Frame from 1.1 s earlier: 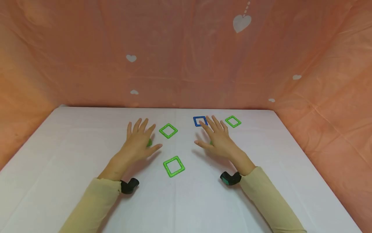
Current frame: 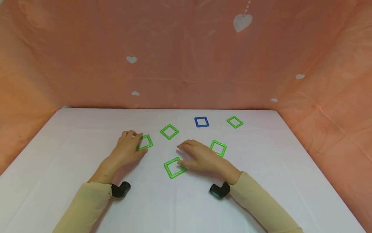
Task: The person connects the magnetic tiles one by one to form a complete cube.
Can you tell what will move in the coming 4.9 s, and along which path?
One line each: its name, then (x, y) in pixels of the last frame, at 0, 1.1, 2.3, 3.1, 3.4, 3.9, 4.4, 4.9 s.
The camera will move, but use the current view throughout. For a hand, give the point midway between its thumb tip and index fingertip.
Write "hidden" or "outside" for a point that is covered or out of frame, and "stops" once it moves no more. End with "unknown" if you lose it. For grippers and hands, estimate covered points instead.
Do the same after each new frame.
green square magnetic tile: (144, 142) (146, 144) (158, 146) (168, 146) (170, 146) (173, 147) stops
green square magnetic tile: (175, 168) (176, 167) (178, 153) (183, 148) (183, 146) (185, 144) stops
left hand: (142, 142) (143, 144) (155, 146) (165, 147) (167, 147) (171, 148) stops
right hand: (176, 156) (169, 169) (173, 154) (180, 145) (180, 144) (182, 142) stops

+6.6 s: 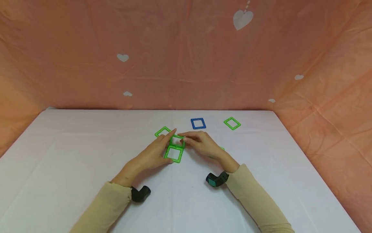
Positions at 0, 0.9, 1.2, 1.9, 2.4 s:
right hand: (178, 138) (184, 139) (190, 141) (201, 145) (208, 149)

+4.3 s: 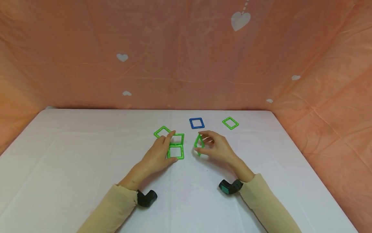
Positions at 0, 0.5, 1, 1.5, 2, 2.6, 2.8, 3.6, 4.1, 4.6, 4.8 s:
green square magnetic tile: (199, 145) (195, 144) (191, 145) (189, 147) (187, 147) (185, 147) (185, 147) (185, 147) (185, 145) stops
right hand: (195, 142) (192, 141) (189, 143) (187, 145) (185, 146) stops

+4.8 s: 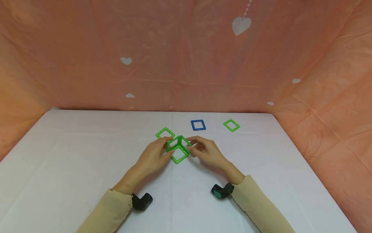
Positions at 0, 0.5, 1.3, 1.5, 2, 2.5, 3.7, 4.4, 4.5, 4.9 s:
green square magnetic tile: (173, 143) (171, 145) (167, 147) (166, 147) stops
green square magnetic tile: (185, 144) (183, 143) (176, 142) (176, 142) (172, 142) stops
green square magnetic tile: (165, 135) (165, 135) (165, 135) (165, 135) (165, 135) (165, 135) (165, 135) (177, 133) (179, 132) (186, 128)
right hand: (184, 145) (184, 144) (178, 141) (177, 141) (177, 139) (174, 131) (164, 134) (177, 133) (179, 132) (185, 131)

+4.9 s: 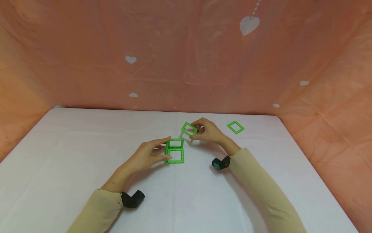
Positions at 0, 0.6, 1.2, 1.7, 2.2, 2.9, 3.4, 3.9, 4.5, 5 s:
green square magnetic tile: (167, 150) (167, 149) (167, 149) (167, 150) (167, 149) (167, 149) (167, 150) (168, 150) (171, 153) (175, 155)
green square magnetic tile: (189, 129) (194, 133) (193, 140) (194, 144) (191, 148) (187, 151) (185, 151) (185, 150) (186, 146) (186, 144)
right hand: (189, 132) (192, 134) (190, 139) (190, 145) (187, 149) (183, 150) (181, 148) (182, 146) (186, 145) (186, 143)

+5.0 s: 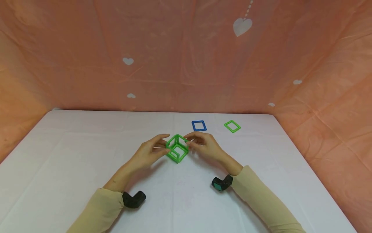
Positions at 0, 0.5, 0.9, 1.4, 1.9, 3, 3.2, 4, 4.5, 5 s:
green square magnetic tile: (172, 154) (174, 154) (177, 154) (180, 155) stops
blue square magnetic tile: (199, 126) (199, 126) (199, 126) (199, 126) (199, 126) (199, 126) (199, 126) (198, 126) (198, 131) (198, 136)
right hand: (183, 142) (184, 141) (182, 142) (181, 142) (181, 142) (189, 130) (190, 128) (192, 127) (192, 131) (191, 135)

